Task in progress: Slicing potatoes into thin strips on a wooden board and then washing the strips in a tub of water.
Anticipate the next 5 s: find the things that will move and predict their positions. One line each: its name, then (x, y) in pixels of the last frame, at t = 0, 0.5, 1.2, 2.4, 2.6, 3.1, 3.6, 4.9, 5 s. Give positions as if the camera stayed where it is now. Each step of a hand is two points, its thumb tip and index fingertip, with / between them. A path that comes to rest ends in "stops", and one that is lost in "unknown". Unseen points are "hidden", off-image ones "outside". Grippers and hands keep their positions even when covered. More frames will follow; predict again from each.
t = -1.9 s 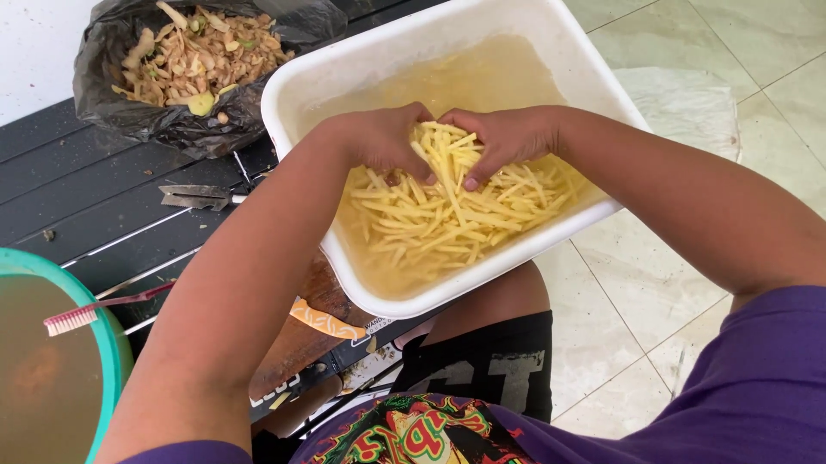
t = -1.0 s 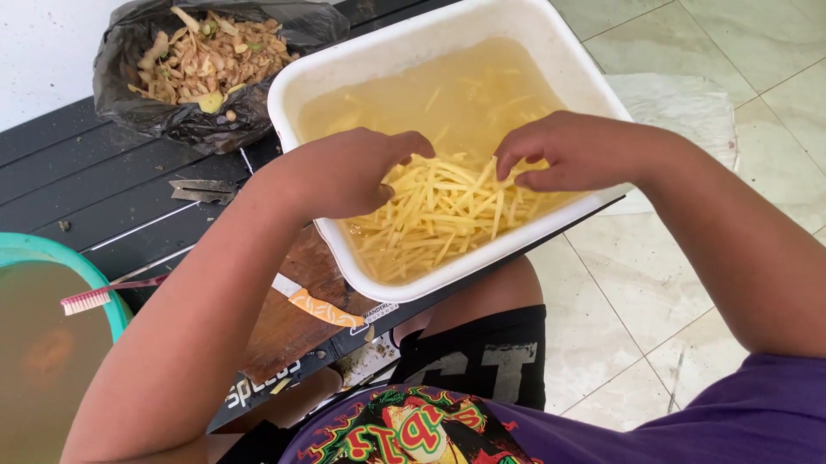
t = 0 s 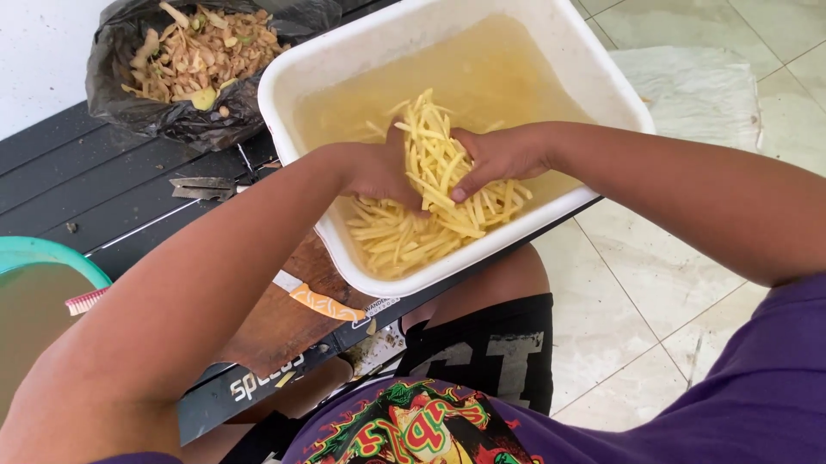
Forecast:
bunch of yellow potato strips: (436, 174) (465, 99) (510, 69) (458, 149) (458, 150) (446, 163) stops
left hand: (437, 218)/(400, 117) (459, 167)/(438, 34) (472, 101)/outside (395, 140)/(405, 111) (421, 131)/(399, 119) (382, 139)/(370, 80) (403, 131)/(387, 71) (430, 141)/(418, 94) (418, 150)/(406, 108)
right hand: (452, 198)/(438, 146) (480, 157)/(461, 71) (529, 108)/(518, 21) (523, 141)/(518, 103) (507, 145)/(515, 133) (513, 78)/(513, 55) (429, 113)/(437, 60) (437, 141)/(432, 95) (451, 140)/(450, 99)

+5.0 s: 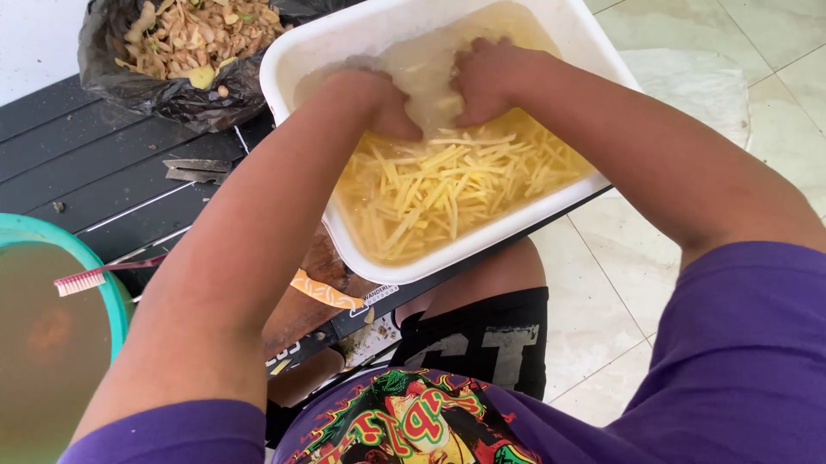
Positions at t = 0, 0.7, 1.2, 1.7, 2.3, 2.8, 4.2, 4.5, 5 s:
bunch of yellow potato strips: (445, 180) (451, 159) (451, 135) (520, 49) (492, 60) (492, 57) (470, 99) (464, 102) (466, 114)
left hand: (422, 134)/(409, 92) (429, 176)/(399, 133) (457, 160)/(421, 71) (501, 88)/outside (501, 103)/(482, 16) (455, 90)/(467, 47) (437, 95)/(444, 77) (426, 98)/(448, 68) (444, 81)/(438, 91)
right hand: (453, 126)/(452, 85) (488, 143)/(487, 121) (462, 154)/(439, 100) (509, 84)/(494, 15) (482, 101)/(491, 25) (487, 86)/(499, 38) (494, 83)/(504, 34) (504, 82)/(502, 57) (495, 91)/(502, 78)

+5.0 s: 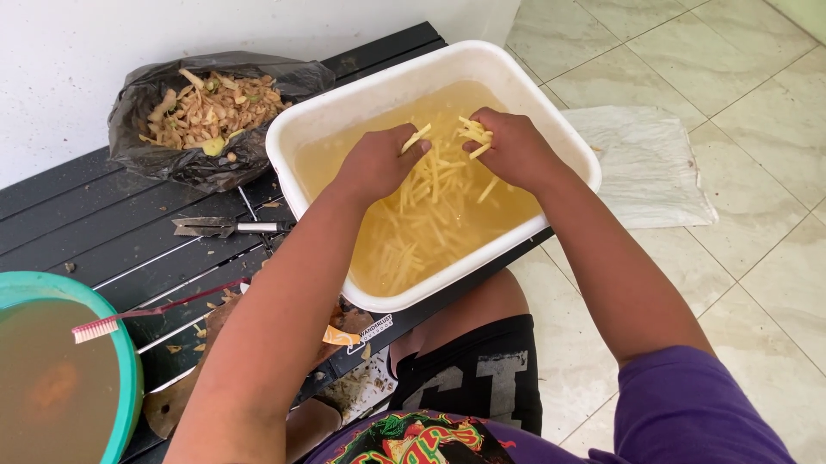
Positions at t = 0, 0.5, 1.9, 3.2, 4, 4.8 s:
bunch of yellow potato strips: (441, 165) (442, 158) (421, 191) (467, 91) (455, 106) (441, 134)
left hand: (421, 140)/(417, 149) (419, 164)/(413, 135) (396, 230)/(376, 168) (472, 133)/(438, 30) (458, 152)/(433, 59) (414, 147)/(398, 115)
right hand: (464, 146)/(468, 136) (465, 158)/(463, 137) (433, 201)/(431, 193) (475, 139)/(437, 102) (446, 146)/(429, 96) (452, 149)/(444, 116)

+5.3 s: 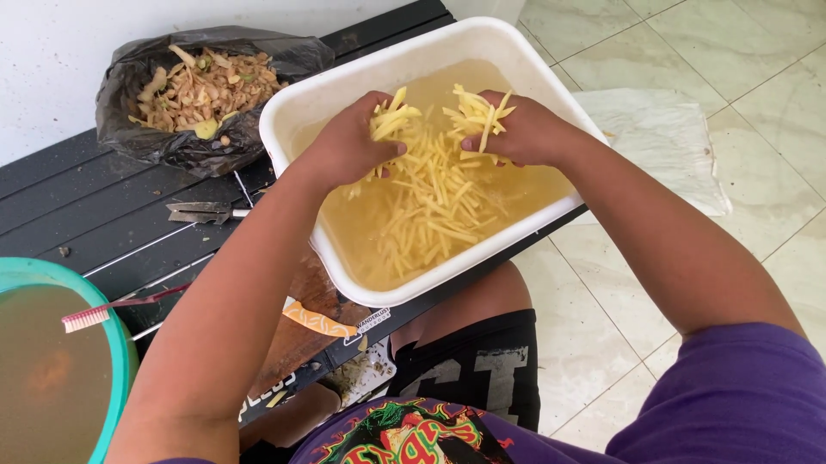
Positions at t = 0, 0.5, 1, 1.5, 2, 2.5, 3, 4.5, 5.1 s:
bunch of yellow potato strips: (432, 152) (434, 191) (435, 178) (428, 195) (451, 144) (434, 196) stops
left hand: (400, 146)/(399, 109) (423, 205)/(432, 153) (368, 156)/(394, 139) (392, 204)/(402, 184) (426, 131)/(443, 107) (403, 147)/(426, 123) (393, 170)/(434, 119) (406, 215)/(361, 117) (303, 104)/(327, 76)
right hand: (465, 147)/(466, 114) (465, 193)/(443, 163) (496, 141)/(471, 128) (465, 193)/(441, 180) (477, 131)/(472, 118) (474, 153)/(462, 128) (508, 174)/(483, 130) (447, 192)/(434, 113) (459, 88)/(464, 56)

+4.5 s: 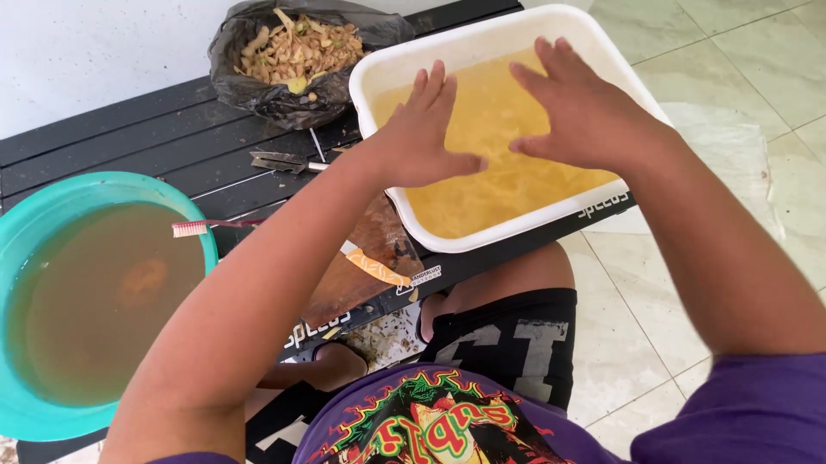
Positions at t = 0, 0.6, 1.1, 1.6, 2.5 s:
left hand: (483, 165)/(450, 76) (427, 40)/(430, 33) (259, 27)/outside (158, 69)/(173, 41) (327, 409)/(327, 391)
right hand: (519, 152)/(515, 80) (553, 48)/(552, 29) (500, 4)/outside (265, 36)/(259, 11) (438, 369)/(426, 356)

